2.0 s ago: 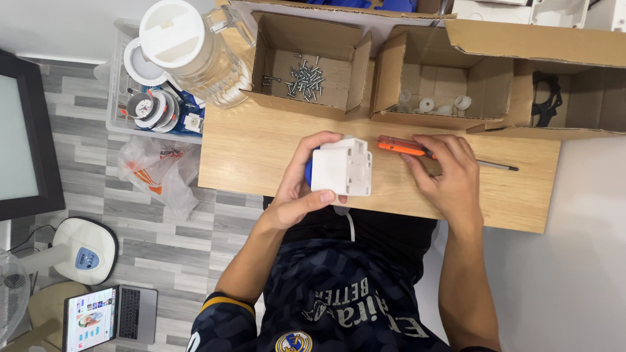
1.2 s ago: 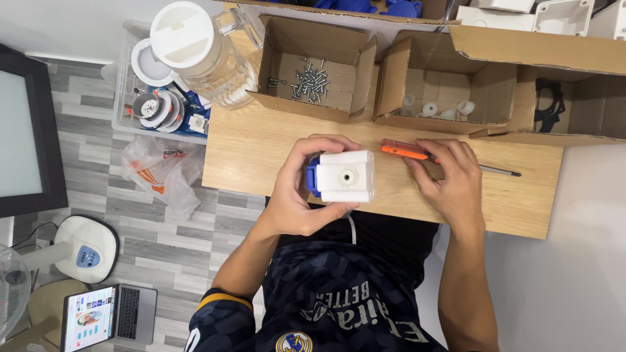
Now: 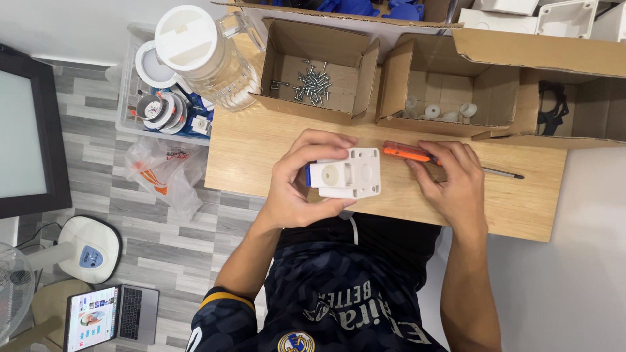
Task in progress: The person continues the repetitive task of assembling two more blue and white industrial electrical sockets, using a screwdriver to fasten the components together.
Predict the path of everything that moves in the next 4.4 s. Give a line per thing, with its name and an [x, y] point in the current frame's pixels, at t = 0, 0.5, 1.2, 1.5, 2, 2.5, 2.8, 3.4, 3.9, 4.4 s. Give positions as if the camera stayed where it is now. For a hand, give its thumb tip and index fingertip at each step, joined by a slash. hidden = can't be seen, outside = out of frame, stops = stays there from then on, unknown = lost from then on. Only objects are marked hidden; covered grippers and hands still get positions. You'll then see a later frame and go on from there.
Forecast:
assembled blue and white socket: [343, 174] [334, 165] [193, 173] [70, 143] [183, 126] [201, 129] [201, 129] hidden hidden hidden
left hand: [357, 208]/[349, 159] [332, 199]/[311, 132] [191, 203]/[178, 150] [68, 149]/[82, 122] [176, 117]/[177, 118] [103, 85]/[92, 79] [52, 46]/[58, 31] [377, 1]/outside [381, 16]/outside outside

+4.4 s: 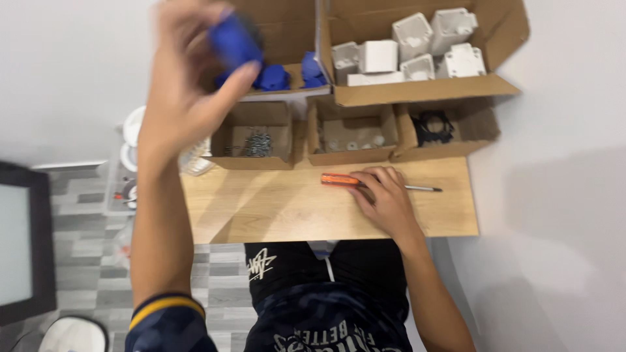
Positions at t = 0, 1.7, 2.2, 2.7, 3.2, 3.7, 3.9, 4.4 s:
blue socket cover with black insert: [236, 43] [309, 210] [311, 208] stops
black rubber gasket: hidden hidden [349, 219] [317, 226] [314, 223] [315, 210] stops
left hand: [257, 72]/[221, 24] [319, 230]/[312, 225] [318, 239]/[306, 222] [305, 236]/[298, 220] [308, 230]/[311, 237] [304, 217]/[306, 219] stops
right hand: [352, 193]/[354, 180] [482, 116]/[492, 114] [362, 229]/[366, 219] [336, 238]/[338, 225] [328, 238]/[328, 243] [329, 223]/[326, 225] [330, 218]/[325, 219] [329, 216]/[323, 216]

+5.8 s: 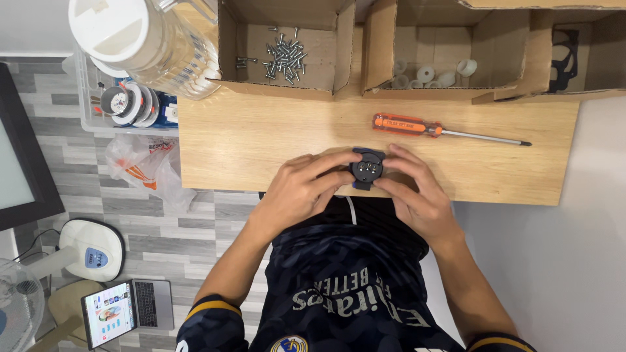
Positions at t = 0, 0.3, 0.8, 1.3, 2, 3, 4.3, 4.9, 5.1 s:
left hand: [350, 180]/[354, 185] [364, 200]/[357, 191] [367, 192]/[365, 169] [367, 187]/[364, 168] [368, 191]/[356, 149] [372, 189]/[355, 151] [368, 191]/[370, 151] [372, 189]/[360, 150] [381, 196]/[358, 143]
right hand: [385, 182]/[374, 185] [381, 188]/[376, 188] [390, 167]/[385, 157] [385, 167]/[382, 162] [376, 188]/[374, 186] [373, 183]/[374, 183] [398, 190]/[393, 186] outside outside

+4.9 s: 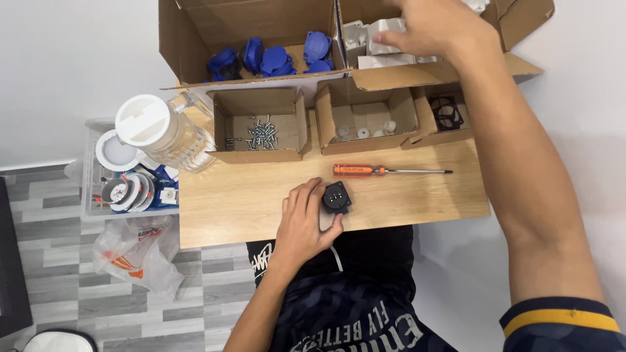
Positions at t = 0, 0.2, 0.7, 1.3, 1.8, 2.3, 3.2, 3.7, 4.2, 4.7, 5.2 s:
blue socket cover with black insert: [336, 198] [336, 198] [328, 201] [291, 204] [291, 203] [267, 201] [323, 195] [333, 200] stops
black rubber gasket: [336, 198] [336, 198] [328, 201] [291, 204] [291, 204] [266, 200] hidden hidden hidden hidden hidden
white socket housing: [385, 34] [384, 38] [403, 41] [344, 205] [334, 196] [330, 198] [338, 198] [336, 196] [336, 195] [334, 194] [330, 194]
left hand: [342, 222]/[327, 192] [350, 226]/[324, 186] [339, 224]/[324, 193] [313, 224]/[280, 195] [311, 227]/[281, 189] [244, 220]/[257, 196] [337, 221]/[322, 179] [343, 219]/[334, 186] [345, 218]/[336, 185] [338, 211]/[334, 190] [337, 211]/[332, 196]
right hand: [380, 43]/[410, 34] [379, 56]/[399, 36] [399, 79]/[432, 64] [346, 233]/[363, 189] [334, 220]/[348, 184] [332, 220]/[344, 185] [334, 220]/[341, 186] [336, 221]/[340, 186] [334, 222]/[338, 185] [334, 219]/[339, 187] [349, 218]/[343, 181]

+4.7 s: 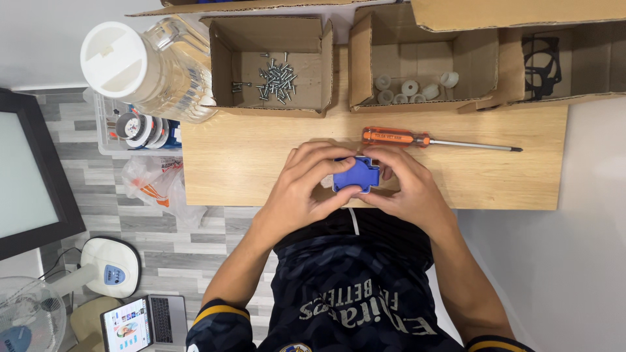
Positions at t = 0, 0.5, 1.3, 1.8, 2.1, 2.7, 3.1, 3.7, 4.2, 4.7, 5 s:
blue socket cover with black insert: [356, 175] [354, 175] [354, 178] [353, 177] [353, 176] [350, 179] [350, 180] [350, 187] [348, 190] [347, 191] [349, 201]
small white threaded plug: hidden hidden hidden [434, 118] [428, 168] [390, 180] [383, 178] [381, 182] [381, 185] [381, 185] hidden
left hand: [361, 193]/[359, 167] [360, 192]/[356, 172] [369, 212]/[358, 166] [370, 204]/[359, 168] [369, 203]/[359, 166] [367, 203]/[357, 167] [369, 203]/[357, 168] [370, 210]/[358, 176] [369, 213]/[357, 183] [368, 213]/[356, 184] [361, 210]/[358, 203]
right hand: [356, 193]/[366, 157] [374, 200]/[373, 156] [390, 74]/[398, 73] [427, 131]/[440, 113] [420, 177]/[431, 162] [381, 192]/[384, 176] [382, 189]/[382, 176] [377, 195]/[380, 179] [383, 193]/[382, 183] [382, 198]/[384, 184] [381, 189]/[380, 194]

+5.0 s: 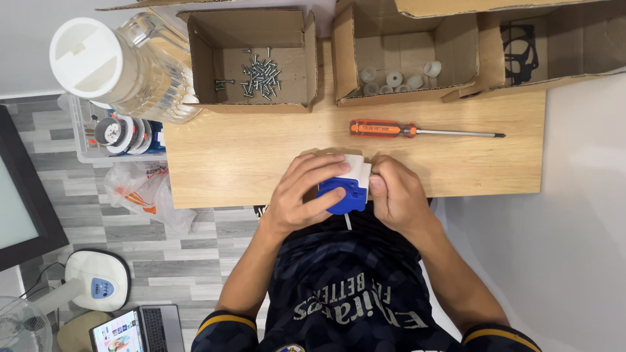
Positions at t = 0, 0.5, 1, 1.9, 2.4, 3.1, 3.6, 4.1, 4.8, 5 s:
blue socket cover with black insert: [342, 195] [336, 201] [348, 213] [326, 181] [329, 182] [325, 177] stops
white socket housing: [348, 171] [347, 183] [342, 184] [324, 181] [325, 182] [320, 178] stops
orange-handled screwdriver: [420, 130] [420, 130] [420, 130] [423, 135] [378, 110] [291, 61] [310, 62] [463, 118] [457, 146] [454, 152]
small silver screw: hidden hidden hidden hidden hidden hidden [212, 58] [297, 108] [297, 141] [296, 142]
left hand: [355, 202]/[351, 196] [353, 213]/[342, 196] [353, 219]/[356, 226] [350, 195]/[334, 168] [352, 204]/[336, 170] [347, 199]/[336, 164] [345, 201]/[324, 159] [285, 166]/[262, 142] [310, 150]/[301, 138] [309, 150]/[299, 140]
right hand: [373, 181]/[372, 186] [365, 207]/[371, 178] [377, 177]/[363, 186] [381, 147]/[380, 130] unknown

